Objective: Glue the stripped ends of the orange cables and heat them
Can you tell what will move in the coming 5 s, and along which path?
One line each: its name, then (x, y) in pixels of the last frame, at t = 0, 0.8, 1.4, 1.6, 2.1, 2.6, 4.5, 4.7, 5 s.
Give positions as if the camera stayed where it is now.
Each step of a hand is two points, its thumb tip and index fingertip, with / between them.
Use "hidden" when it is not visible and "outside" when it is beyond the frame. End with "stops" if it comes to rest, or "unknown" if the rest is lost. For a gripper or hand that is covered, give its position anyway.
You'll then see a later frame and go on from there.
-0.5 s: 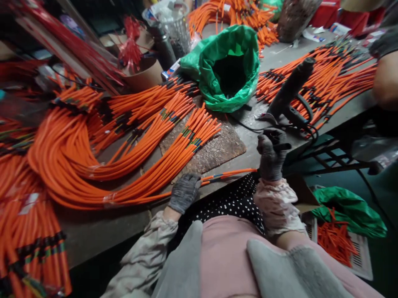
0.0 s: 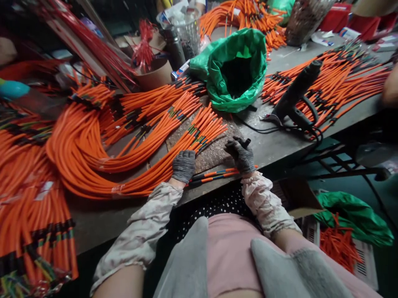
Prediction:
orange cable: hidden (222, 149) (213, 168) (213, 168) hidden hidden hidden hidden hidden
orange cable: hidden hidden (204, 150) (218, 145) (230, 149) (206, 164) hidden hidden hidden
handful of black sleeves: (240, 144) (237, 146) (247, 140) (257, 137) (244, 147) (252, 137) hidden hidden hidden
left hand: (191, 157)/(191, 154) (217, 156)/(215, 152) (197, 157)/(195, 153) (212, 151)/(213, 149) (226, 153)/(223, 148) (191, 161)/(190, 158) (192, 168)/(195, 163) (194, 167)/(195, 163) (192, 157)/(185, 144)
right hand: (233, 141)/(235, 138) (225, 146)/(221, 144) (241, 138)/(241, 134) (261, 130)/(256, 130) (228, 143)/(222, 143) (250, 137)/(249, 135) unknown

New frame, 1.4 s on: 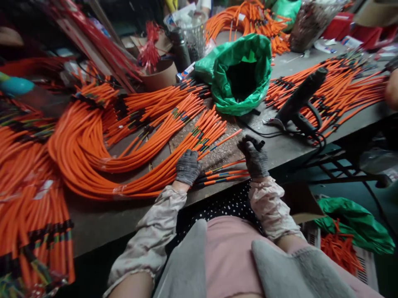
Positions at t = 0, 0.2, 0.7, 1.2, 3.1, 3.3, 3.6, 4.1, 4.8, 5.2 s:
orange cable: (208, 151) (223, 147) (236, 151) (209, 165) hidden hidden hidden hidden hidden hidden
orange cable: hidden hidden hidden hidden hidden hidden hidden (206, 151) (220, 147) (213, 164)
handful of black sleeves: (252, 143) (263, 141) (251, 151) (258, 140) hidden hidden hidden hidden hidden hidden
handful of black sleeves: hidden hidden hidden hidden hidden hidden (221, 114) (235, 140) (237, 142) (254, 131)
left hand: (200, 158)/(198, 153) (216, 152)/(217, 150) (231, 155)/(228, 150) (194, 162)/(193, 159) (195, 169)/(199, 164) (197, 168)/(198, 163) (196, 158)/(190, 145) (196, 155)/(194, 150) (228, 152)/(223, 142) (203, 167)/(203, 164)
right hand: (247, 141)/(247, 136) (267, 134)/(263, 133) (236, 146)/(229, 145) (256, 140)/(254, 138) unknown

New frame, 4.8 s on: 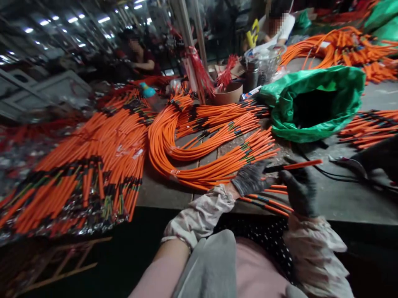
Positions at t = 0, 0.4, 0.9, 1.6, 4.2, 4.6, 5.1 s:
orange cable: (271, 169) (254, 182) hidden hidden hidden hidden hidden
orange cable: hidden hidden hidden hidden (251, 162) (263, 163) (263, 163)
handful of black sleeves: (295, 170) (321, 166) (291, 167) (272, 172) (287, 161) (306, 160) (264, 170)
left hand: (278, 177)/(274, 165) (243, 182)/(244, 178) (241, 169)/(240, 165) (256, 174)/(254, 165) unknown
right hand: (280, 171)/(283, 166) (307, 160)/(315, 161) (294, 160)/(295, 159) (267, 168)/(267, 164) (285, 163)/(282, 162) (311, 157)/(308, 158) (266, 162)/(269, 163)

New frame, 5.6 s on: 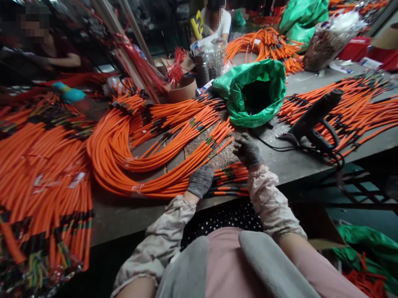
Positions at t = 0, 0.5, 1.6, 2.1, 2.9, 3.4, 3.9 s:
orange cable: (213, 156) (224, 156) hidden hidden hidden hidden hidden
handful of black sleeves: (240, 142) (250, 137) hidden hidden hidden hidden hidden
left hand: (210, 170)/(211, 166) (215, 163)/(218, 162) unknown
right hand: (241, 139)/(246, 135) (259, 133)/(258, 134) unknown

